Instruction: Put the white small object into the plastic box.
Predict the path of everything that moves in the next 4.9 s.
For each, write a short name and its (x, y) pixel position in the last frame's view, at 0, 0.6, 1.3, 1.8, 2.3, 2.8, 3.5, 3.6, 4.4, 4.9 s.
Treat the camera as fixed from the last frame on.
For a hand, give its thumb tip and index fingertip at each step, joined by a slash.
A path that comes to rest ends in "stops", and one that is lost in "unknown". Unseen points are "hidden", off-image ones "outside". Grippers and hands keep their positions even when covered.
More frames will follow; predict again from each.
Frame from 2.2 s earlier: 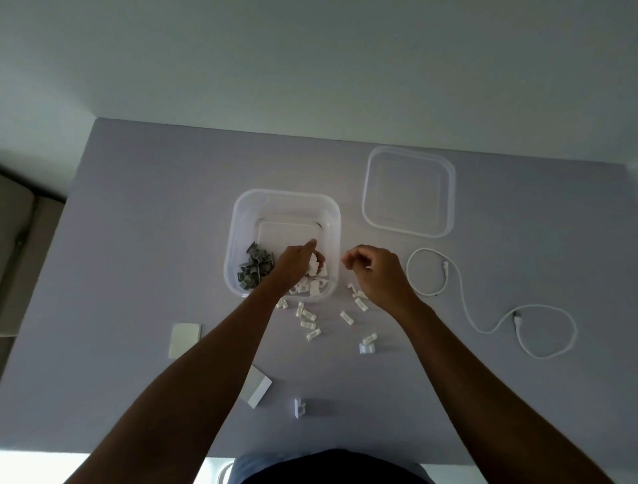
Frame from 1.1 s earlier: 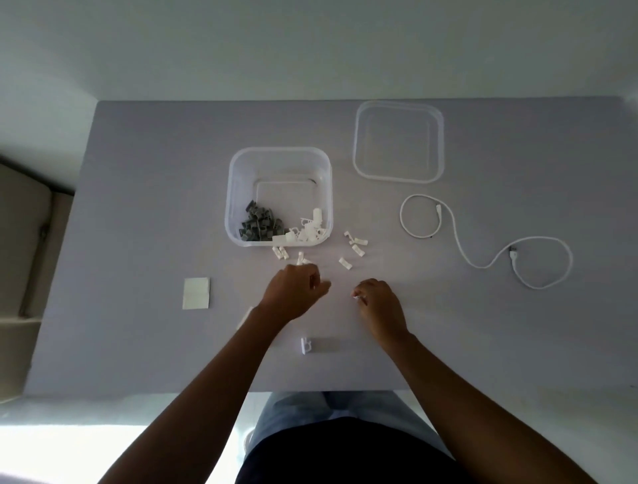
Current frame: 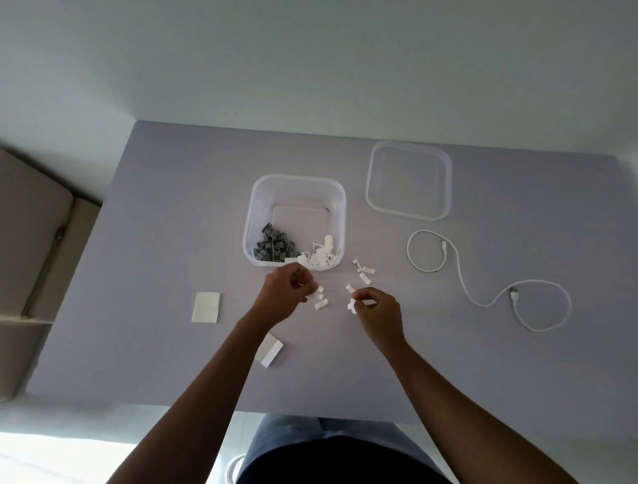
white plastic clip: (353, 304) (357, 286) hidden hidden hidden hidden hidden hidden hidden hidden
bunch of small white connectors: (320, 296) (320, 296) (320, 296) (320, 296) (320, 296) (320, 296) (312, 291) (311, 290) (316, 290) (303, 292)
bunch of small white connectors: (364, 273) (364, 273) (364, 273) (364, 273) (364, 273) (336, 262) (350, 295) (348, 294) (348, 294) (342, 295)
left hand: (314, 286)/(308, 284) (314, 245)/(307, 242) (315, 251)/(312, 246) (298, 233)/(301, 229) (281, 244)/(278, 246) (295, 292)/(298, 271) (311, 298)/(299, 280) (312, 298)/(295, 278) (317, 290)/(317, 285) (307, 280)/(302, 290)
right hand: (355, 306)/(353, 302) (364, 285)/(354, 283) (332, 251)/(323, 249) (337, 239)/(324, 236) (361, 252)/(351, 241) (347, 289)/(335, 267) (344, 315)/(356, 288) (342, 310)/(350, 288) (349, 300)/(347, 294) (344, 299)/(344, 298)

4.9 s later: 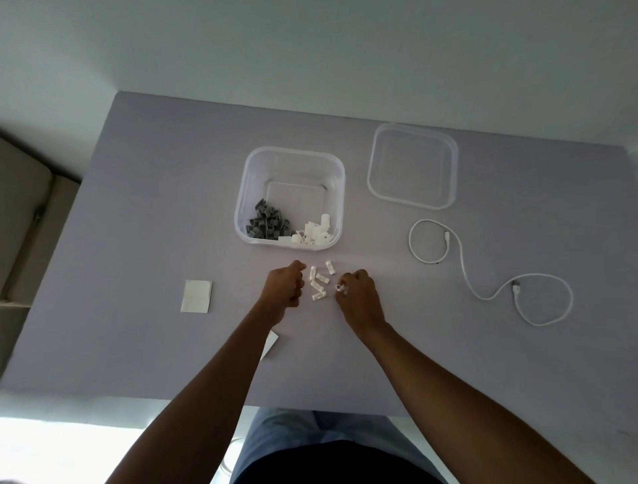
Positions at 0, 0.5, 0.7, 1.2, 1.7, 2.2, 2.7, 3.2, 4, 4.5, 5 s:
bunch of small white connectors: (300, 284) (311, 277) (313, 276) (297, 284) (290, 266) (279, 254) hidden hidden (310, 282) (310, 281) hidden
bunch of small white connectors: (341, 288) (352, 287) (353, 287) (335, 289) (346, 285) (355, 264) hidden hidden (374, 320) (360, 305) (344, 288)
left hand: (305, 271)/(299, 282) (318, 278)/(306, 274) (315, 277)/(307, 278) (301, 275)/(309, 281) (298, 243)/(297, 259) (284, 228)/(287, 241) (272, 200)/(270, 218) (316, 279)/(307, 270) (316, 286)/(304, 281) (313, 283)/(308, 281) (321, 292)/(299, 280)
right hand: (342, 292)/(342, 290) (351, 287)/(350, 289) (354, 287)/(352, 288) (330, 294)/(333, 278) (340, 290)/(341, 288) (355, 260)/(351, 253) (343, 204)/(330, 219) (341, 270)/(350, 277) (374, 311)/(375, 322) (360, 297)/(360, 302) (338, 290)/(351, 294)

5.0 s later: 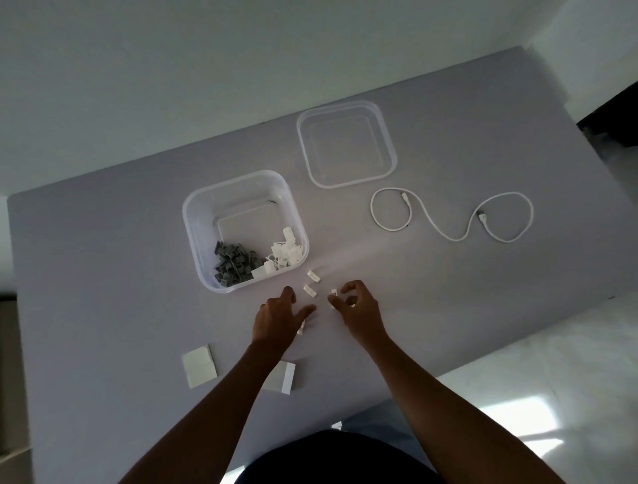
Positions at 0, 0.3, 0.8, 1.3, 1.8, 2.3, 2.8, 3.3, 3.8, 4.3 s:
bunch of small white connectors: hidden hidden hidden (259, 285) (256, 279) (255, 277) (297, 294) (320, 287) hidden hidden
bunch of small white connectors: (335, 293) (332, 296) (346, 297) (327, 293) (310, 290) (314, 291) (350, 292) (376, 293) (317, 231) (265, 222)
left hand: (315, 307)/(290, 304) (311, 311)/(287, 315) (302, 306)/(296, 321) (264, 266)/(263, 285) (254, 258)/(255, 280) (254, 254)/(256, 275) (307, 290)/(299, 296) (317, 289)/(309, 291) (243, 227)/(247, 240) (228, 230)/(225, 224)
right hand: (330, 296)/(343, 294) (328, 299)/(337, 295) (343, 286)/(344, 299) (335, 262)/(334, 290) (306, 293)/(313, 282) (309, 293)/(317, 287) (341, 276)/(345, 290) (365, 279)/(374, 292) (299, 207)/(298, 222) (256, 204)/(249, 213)

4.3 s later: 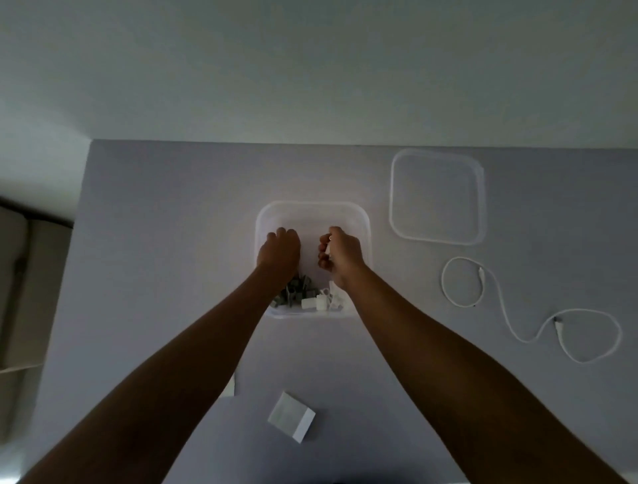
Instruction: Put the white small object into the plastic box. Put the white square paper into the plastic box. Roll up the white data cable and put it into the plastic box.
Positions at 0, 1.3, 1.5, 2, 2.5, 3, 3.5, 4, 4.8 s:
bunch of small white connectors: (328, 250) (288, 234) stops
white square paper: (229, 388) (229, 388) (229, 388) (217, 399) (249, 412) (285, 280) (305, 245) (320, 236) (323, 240)
white square paper pad: (292, 416) (292, 416) (292, 416) (290, 407) (294, 375) (340, 262) (339, 240) (342, 235) (341, 244)
left hand: (293, 249)/(290, 240) (228, 287)/(225, 265) (229, 346)/(217, 327) (224, 405)/(211, 369) (247, 388)/(232, 392) (272, 284)/(271, 283) (294, 251)/(295, 250) (312, 246)/(307, 242) (449, 293)/(454, 283)
right hand: (331, 233)/(321, 242) (300, 259)/(295, 241) (280, 332)/(277, 325) (299, 434)/(294, 393) (300, 386)/(304, 385) (343, 279)/(340, 281) (339, 262)/(336, 258) (337, 258)/(354, 236) (474, 317)/(467, 302)

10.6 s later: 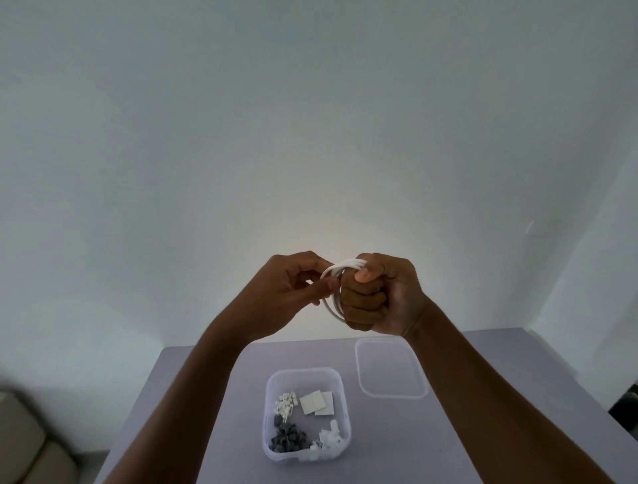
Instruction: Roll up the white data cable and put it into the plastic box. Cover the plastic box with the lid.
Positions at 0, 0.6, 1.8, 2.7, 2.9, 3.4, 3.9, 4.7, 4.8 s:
white data cable: (338, 282) (353, 267) (324, 335) (311, 417) stops
clear plastic lid: (390, 368) (390, 368) (390, 368) (390, 368) (390, 368) (390, 368) (389, 366) (364, 321) (352, 318)
left hand: (337, 280)/(346, 279) (327, 253)/(338, 256) (316, 332)/(312, 323) (299, 415)/(302, 419) (300, 416)/(299, 418) (356, 360)/(353, 354) (370, 373)/(359, 366) (318, 329)/(318, 317) (312, 329)/(309, 317)
right hand: (346, 280)/(369, 283) (336, 250)/(338, 271) (331, 322)/(330, 330) (319, 411)/(321, 412) (321, 412)/(321, 411) (393, 361)/(390, 356) (419, 379)/(422, 373) (413, 315)/(402, 314) (406, 319)/(393, 309)

